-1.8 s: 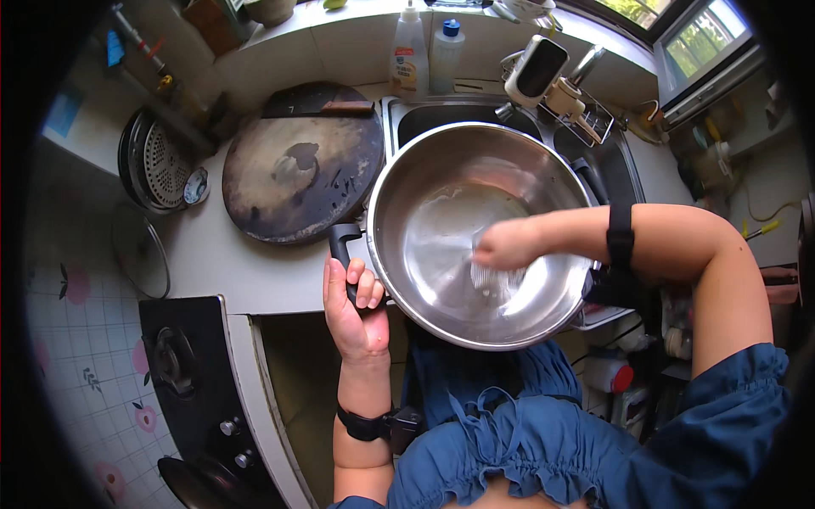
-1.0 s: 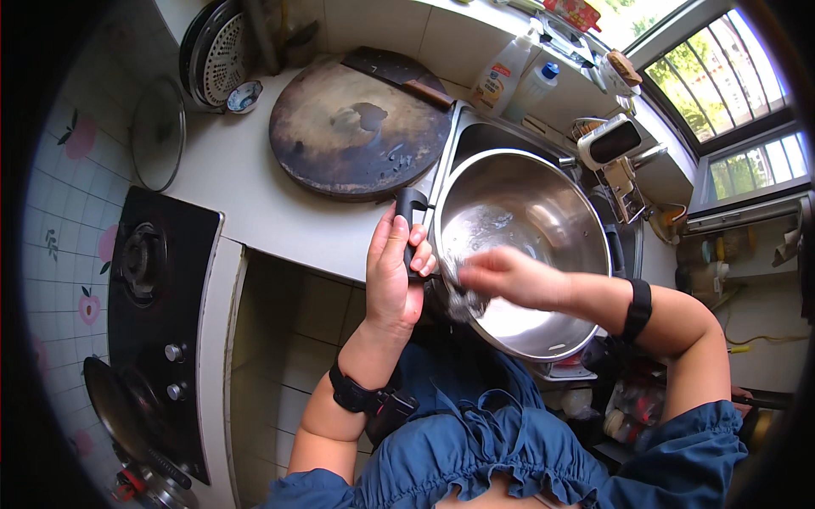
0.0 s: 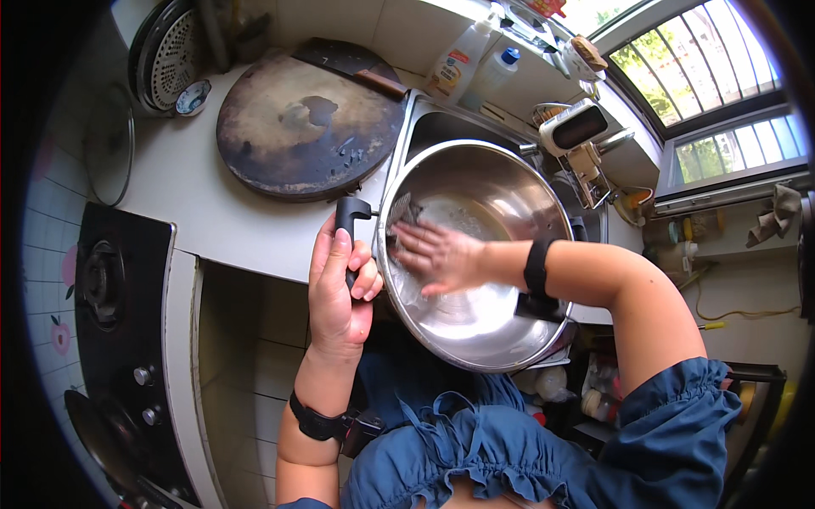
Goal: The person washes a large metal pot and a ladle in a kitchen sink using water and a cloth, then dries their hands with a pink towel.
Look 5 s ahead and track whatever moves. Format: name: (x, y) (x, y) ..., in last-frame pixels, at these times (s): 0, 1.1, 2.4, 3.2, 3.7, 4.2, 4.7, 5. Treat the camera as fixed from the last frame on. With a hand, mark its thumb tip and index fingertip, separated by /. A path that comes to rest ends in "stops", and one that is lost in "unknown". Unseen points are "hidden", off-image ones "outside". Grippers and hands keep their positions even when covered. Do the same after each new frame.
large steel electric pot with red base: (475, 255) (484, 260) (482, 241) (445, 195) (419, 167) (539, 155) (526, 168) (525, 173)
grey dishcloth: (402, 223) (444, 214) (548, 259) (475, 215) (434, 228) (461, 225) (513, 234) (539, 239)
left hand: (340, 233)/(352, 213) (339, 225)/(354, 207) (301, 204)/(310, 236) (533, 134)/(475, 115) (596, 263)/(555, 196) (620, 199)/(571, 129) (535, 126)/(517, 118) (513, 121)/(517, 155)
right hand: (422, 289)/(396, 246) (419, 251)/(431, 215) (539, 268)/(534, 263) (449, 222)/(439, 204) (407, 222)/(391, 200) (430, 217)/(414, 186) (501, 245)/(496, 227) (568, 201)/(555, 194)

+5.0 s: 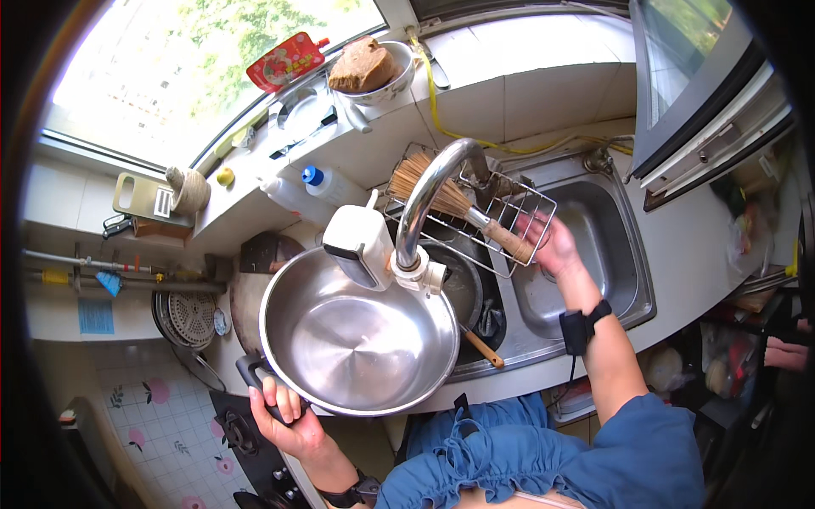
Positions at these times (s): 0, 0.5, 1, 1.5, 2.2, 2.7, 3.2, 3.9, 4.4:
large steel electric pot with red base: (359, 331) (369, 326) (365, 329) (358, 336) (355, 335) (359, 336) (359, 336) (348, 339) (342, 333)
left hand: (248, 389)/(265, 403) (258, 379)/(275, 375) (267, 385)/(282, 386) (275, 387)/(276, 371) (277, 383)/(287, 385) (276, 388)/(289, 397) (275, 381)/(294, 398) (262, 397)/(281, 400) (265, 402)/(282, 394)
right hand: (548, 213)/(528, 213) (571, 186)/(540, 183) (430, 263)/(414, 271) (439, 332)/(442, 324) (419, 370)/(419, 374) (469, 345)/(458, 334) (389, 361)/(387, 367) (425, 314)/(430, 321) (289, 357)/(282, 358)

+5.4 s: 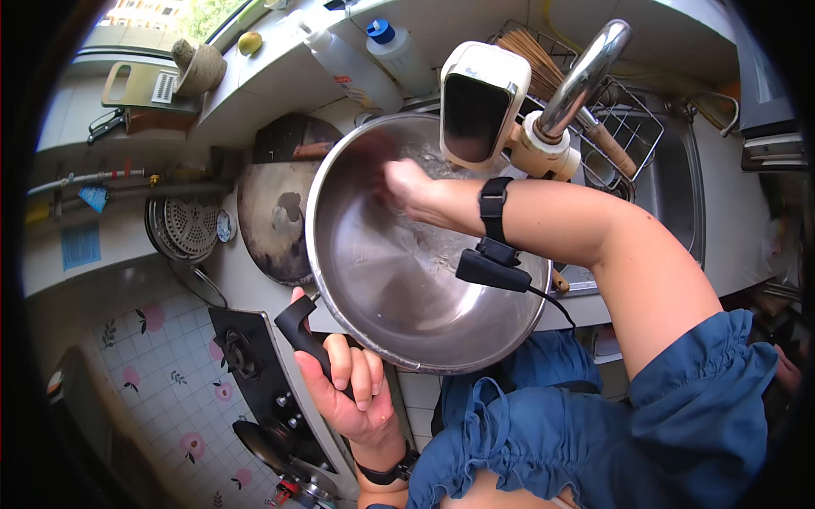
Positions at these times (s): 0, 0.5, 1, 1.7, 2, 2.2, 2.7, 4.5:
large steel electric pot with red base: (427, 248) (429, 245) (421, 249) (366, 300) (372, 305) (371, 312) (373, 303) (397, 302)
left hand: (290, 358)/(297, 305) (283, 345)/(300, 309) (284, 351)/(299, 337) (273, 399)/(274, 365) (290, 404)/(290, 375) (287, 403)/(288, 373) (292, 400)/(291, 378) (251, 506)/outside
right hand: (376, 179)/(367, 185) (500, 311)/(502, 304) (661, 96)/(629, 92) (444, 283)/(460, 283) (341, 226)/(345, 233) (281, 296)/(281, 306) (448, 345)/(462, 313) (423, 265)/(430, 244)

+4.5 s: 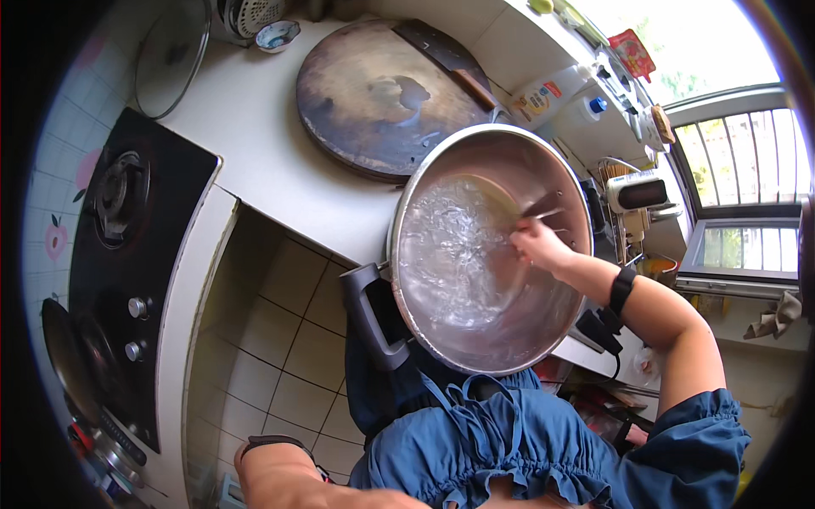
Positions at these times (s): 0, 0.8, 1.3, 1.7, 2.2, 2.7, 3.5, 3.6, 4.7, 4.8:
large steel electric pot with red base: (490, 249) (490, 249) (490, 249) (490, 249) (491, 250) (501, 237) (482, 209) (483, 193) (505, 171) (504, 171)
left hand: outside outside outside/(534, 500) (344, 358)/(322, 295) (349, 287)/(378, 302) (411, 268)/(451, 291) (644, 305)/(626, 313) (663, 321)/(634, 320) (617, 382)/(614, 377) (616, 383)/(613, 378)
right hand: (511, 238)/(512, 227) (478, 213)/(482, 195) (474, 236)/(500, 200) (475, 273)/(467, 265) (456, 184)/(449, 192) (521, 342)/(481, 343) (493, 241)/(488, 246) (467, 232)/(464, 230) (493, 223)/(475, 213) (494, 223)/(476, 213)

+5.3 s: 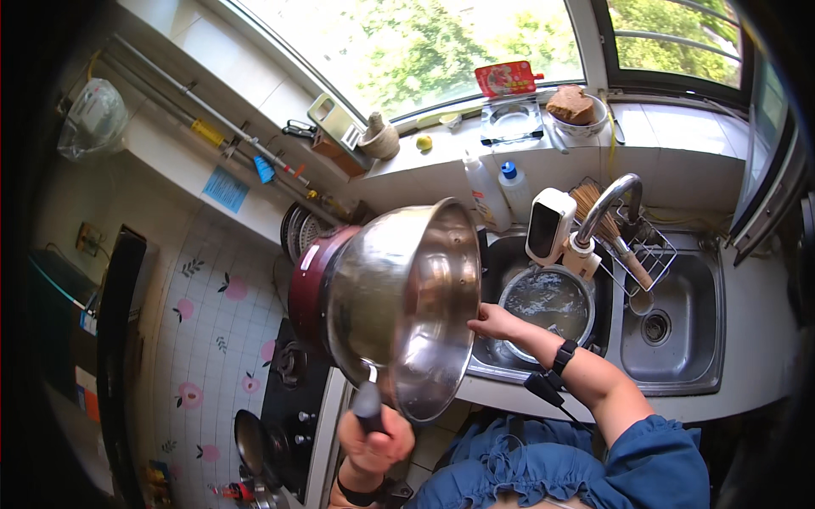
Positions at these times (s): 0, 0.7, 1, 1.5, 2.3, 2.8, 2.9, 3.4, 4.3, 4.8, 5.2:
large steel electric pot with red base: (392, 305) (331, 315) (312, 311) (322, 286) (501, 251) (324, 286) (325, 290) (309, 302) outside hidden hidden
left hand: (381, 437)/(391, 436) (253, 342)/(265, 348) (237, 334)/(248, 338) (269, 351)/(279, 350) (361, 451)/(364, 426) (256, 328)/(271, 329) (248, 313)/(257, 316) (238, 316)/(245, 318) outside unknown
right hand: (466, 326)/(469, 322) (517, 308)/(521, 303) (445, 283)/(440, 257) (419, 311)/(434, 309) (485, 299)/(499, 291) (447, 322)/(461, 309) (443, 337)/(454, 315) (464, 325)/(483, 307) outside unknown

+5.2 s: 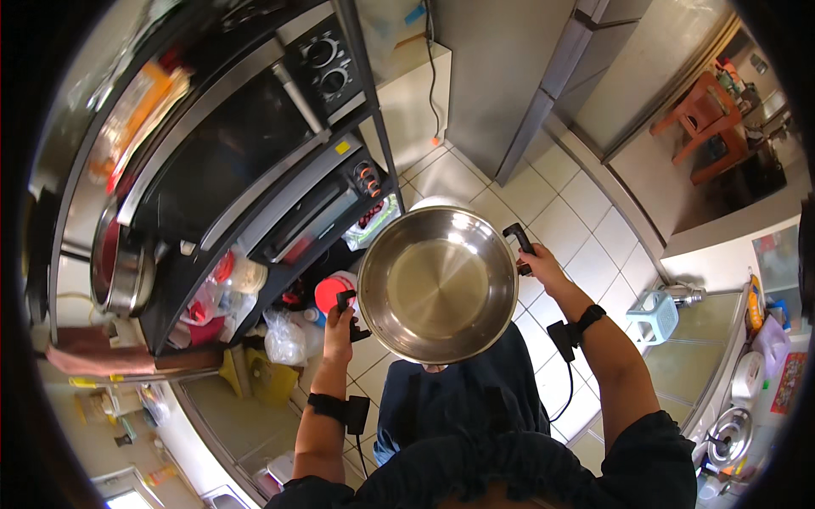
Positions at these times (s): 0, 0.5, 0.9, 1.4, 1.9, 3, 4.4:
large steel electric pot with red base: (438, 285) (452, 244) (447, 239) (449, 222) stops
black power cord with orange plug: (432, 74) (432, 74) (432, 74) (432, 74) (432, 74) (495, 57) (451, 149)
left hand: (350, 308)/(351, 304) (388, 277)/(387, 279) (385, 270)/(379, 268) (390, 291)/(387, 294) (489, 260)/(483, 268) (523, 167)/(495, 161) (471, 287)/(457, 294)
right hand: (521, 250)/(520, 253) (507, 222)/(513, 222) (505, 222)/(506, 219) (519, 148)/(521, 146) (435, 117)/(438, 109) (491, 80)/(491, 88) (467, 189)/(469, 195)

